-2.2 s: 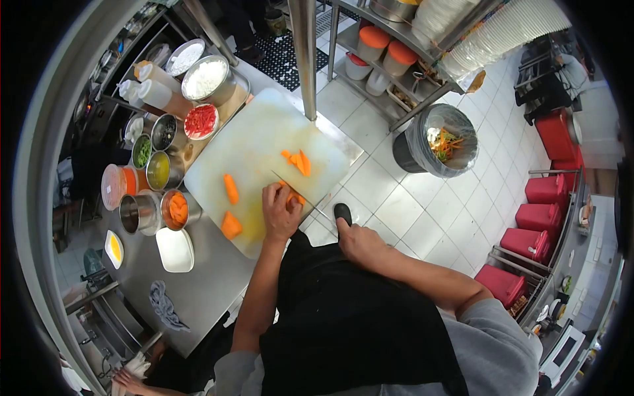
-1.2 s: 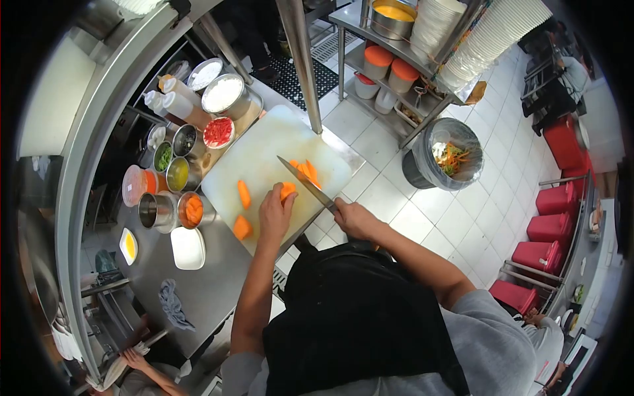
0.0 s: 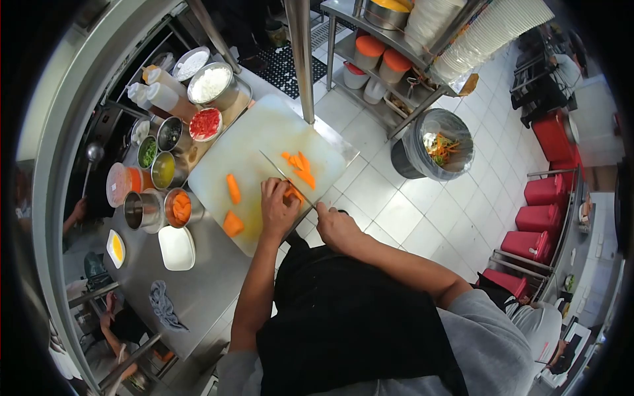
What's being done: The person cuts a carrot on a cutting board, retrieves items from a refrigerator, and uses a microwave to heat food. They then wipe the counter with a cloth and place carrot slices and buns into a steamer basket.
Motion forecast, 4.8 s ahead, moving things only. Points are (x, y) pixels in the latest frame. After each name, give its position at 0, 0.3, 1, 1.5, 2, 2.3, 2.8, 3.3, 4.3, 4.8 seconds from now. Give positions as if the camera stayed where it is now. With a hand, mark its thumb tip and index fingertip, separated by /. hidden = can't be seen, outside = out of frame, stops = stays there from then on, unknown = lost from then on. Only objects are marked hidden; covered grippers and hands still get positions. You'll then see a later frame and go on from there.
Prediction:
orange-handled kitchen knife: (293, 184) (298, 194) (290, 182) (300, 168) (295, 173) (294, 179) (294, 180) (289, 177) (297, 179) (300, 186)
carrot chunk: (293, 193) (293, 194) (292, 196) (295, 190) (297, 187) (300, 188) (302, 189) (299, 192) (275, 197) (274, 196)
left hand: (292, 193)/(288, 187) (292, 193)/(289, 187) (293, 193)/(290, 182) (293, 191)/(292, 179) (294, 190)/(291, 184) (295, 190)/(293, 185) (295, 188)/(292, 186) (293, 190)/(292, 186) (289, 206)/(275, 188) (285, 201)/(270, 191)
right hand: (322, 221)/(324, 210) (327, 229)/(329, 218) (317, 218)/(318, 208) (323, 191)/(324, 184) (323, 205)/(325, 192) (322, 209)/(323, 197) (327, 211)/(328, 201) (320, 206)/(320, 197) (327, 210)/(331, 201) (329, 212)/(331, 202)

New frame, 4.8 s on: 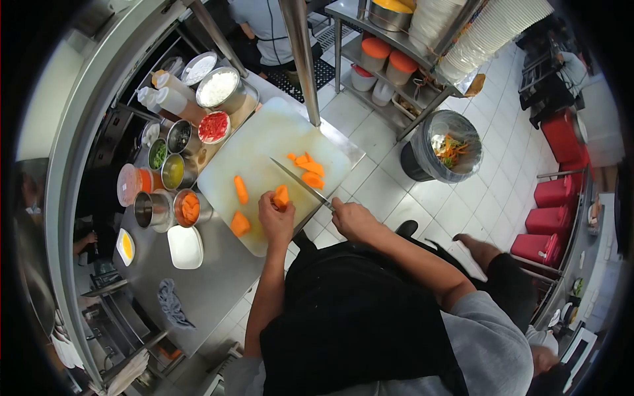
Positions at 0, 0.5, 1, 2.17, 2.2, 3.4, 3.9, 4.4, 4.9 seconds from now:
orange-handled kitchen knife: (306, 187) (341, 169) (331, 183) (304, 176) (303, 175) (295, 173) (289, 170) (289, 174) (289, 181)
carrot chunk: (281, 197) (290, 171) (261, 178) stops
left hand: (291, 202)/(277, 192) (309, 180)/(312, 167) (300, 197)/(303, 187) (303, 189)/(303, 184) (302, 188)/(302, 184) (299, 191)/(302, 185) (299, 192)/(300, 184) (293, 207)/(290, 200) (296, 200)/(295, 197)
right hand: (335, 213)/(337, 204) (364, 198)/(369, 194) (359, 214)/(363, 208) (335, 197)/(337, 190) (334, 196)/(335, 189) (323, 193)/(327, 184) (321, 191)/(311, 181) (317, 193)/(320, 184) (319, 199)/(321, 190)

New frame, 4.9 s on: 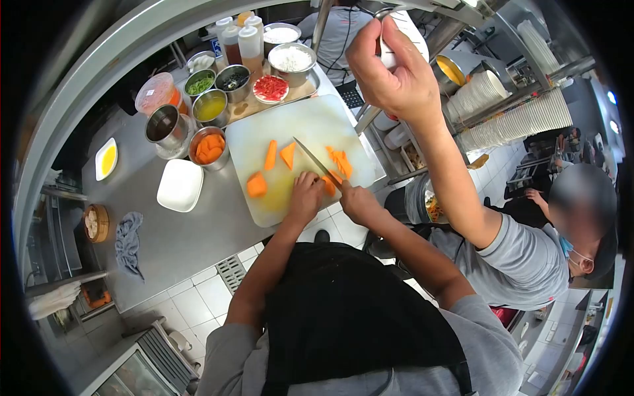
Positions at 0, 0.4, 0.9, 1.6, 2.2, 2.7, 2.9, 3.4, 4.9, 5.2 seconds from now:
orange-handled kitchen knife: (323, 167) (318, 166) (320, 169) (325, 182) (336, 164) (326, 159) (326, 159) (323, 158) (315, 157) (335, 144)
left hand: (322, 187)/(323, 183) (324, 186)/(324, 183) (321, 187)/(322, 183) (342, 165)/(349, 160) (323, 180)/(327, 176) (327, 175)/(328, 172) (326, 174)/(327, 171) (325, 174)/(327, 171) (351, 183)/(352, 167) (321, 215)/(317, 199)
right hand: (343, 194)/(347, 188) (339, 194)/(343, 189) (337, 196)/(341, 190) (337, 202)/(340, 198) (350, 190)/(352, 187) (343, 183)/(347, 178) (343, 184)/(345, 180) (339, 187)/(343, 184) (342, 201)/(351, 186) (342, 174)/(352, 163)

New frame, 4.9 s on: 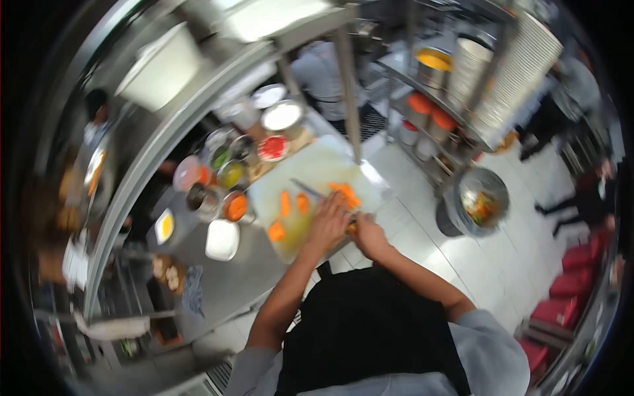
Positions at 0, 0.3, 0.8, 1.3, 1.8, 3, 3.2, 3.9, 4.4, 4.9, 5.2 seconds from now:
orange-handled kitchen knife: (319, 196) (336, 180) (342, 188) stops
bamboo steamer of dumplings: (174, 277) (174, 277) (174, 277) (174, 277) (174, 277) (172, 300) (191, 330) (226, 328) (228, 335) (245, 362) outside
second bamboo steamer of dumplings: (161, 267) (161, 267) (161, 267) (161, 267) (161, 267) (161, 267) (161, 267) (161, 267) (167, 276) (207, 360) outside
round white plate: hidden hidden hidden hidden hidden (255, 326) (255, 344) (228, 330) (230, 336) (248, 363) outside
left hand: (347, 212)/(346, 198) (324, 246)/(318, 234) (201, 309)/(193, 309) (207, 310)/(198, 306) (189, 320)/(189, 313) (168, 301)/(171, 299) (184, 323)/(185, 319) (168, 288)/(158, 281) (173, 284)/(166, 282) (202, 364)/(195, 357) outside
right hand: (353, 229)/(359, 214) (348, 205)/(355, 193) (290, 273)/(287, 264) (258, 328)/(262, 325) (233, 308)/(235, 305) (266, 316)/(270, 310) (262, 338)/(269, 333) (239, 328)/(236, 323) (246, 340)/(242, 333) (264, 369)/(262, 360) outside

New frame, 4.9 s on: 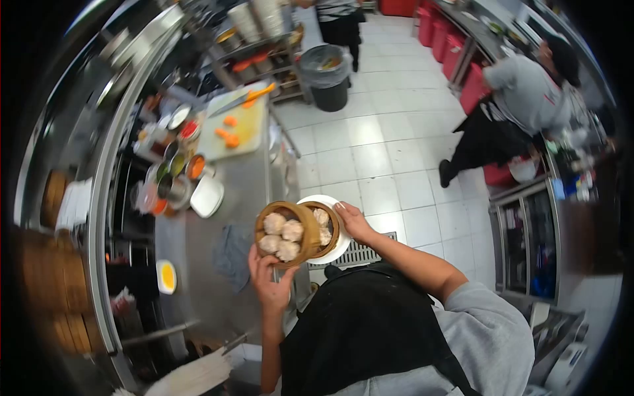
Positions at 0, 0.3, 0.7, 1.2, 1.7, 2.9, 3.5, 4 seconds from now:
bamboo steamer of dumplings: (322, 228) (396, 219) hidden hidden hidden hidden hidden hidden
second bamboo steamer of dumplings: (285, 236) (385, 205) (459, 207) (516, 255) (561, 258) (576, 222) stops
round white plate: (327, 231) (393, 217) (459, 219) (508, 256) (550, 262) (568, 224) stops
left hand: (294, 265)/(276, 258) (382, 234)/(377, 221) (458, 197)/(452, 176) (519, 234)/(514, 237) (561, 243)/(557, 245) (497, 303)/(493, 303) (490, 277)/(487, 276) (440, 265)/(438, 260)
right hand: (336, 203)/(327, 206) (412, 193)/(401, 196) (482, 214)/(472, 211) (516, 273)/(508, 271) (562, 273)/(557, 270) unknown

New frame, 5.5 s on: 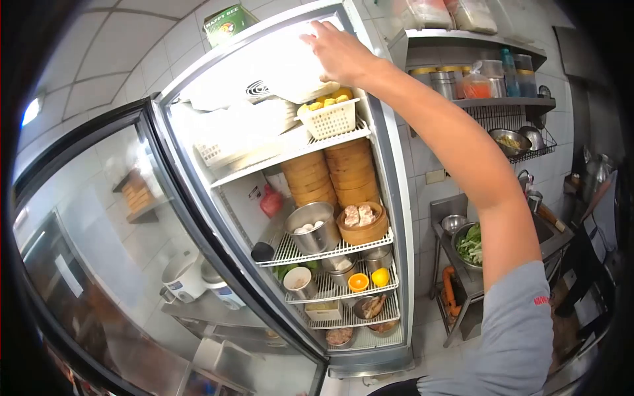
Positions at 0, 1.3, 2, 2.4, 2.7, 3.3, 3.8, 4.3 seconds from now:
clear lidded plastic container: (297, 69) (316, 22) (302, 36) (296, 59) (297, 58) (302, 58) (305, 55) (307, 56)
yellow spring roll: hidden hidden (282, 115) (234, 136) (301, 102) (332, 95) stops
left hand: (306, 395)/(304, 393) (307, 104)/(307, 105) (267, 123)/(265, 110) (214, 155)/(210, 138) (291, 106)/(293, 94) (329, 98)/(333, 84) (329, 102)/(338, 94) (329, 98)/(329, 92)
right hand: (322, 66)/(305, 36) (372, 13)/outside (348, 18)/outside (331, 42)/(315, 23) (326, 39)/(309, 20) (325, 43)/(312, 26) (321, 38)/(309, 24) (318, 34)/(307, 20)

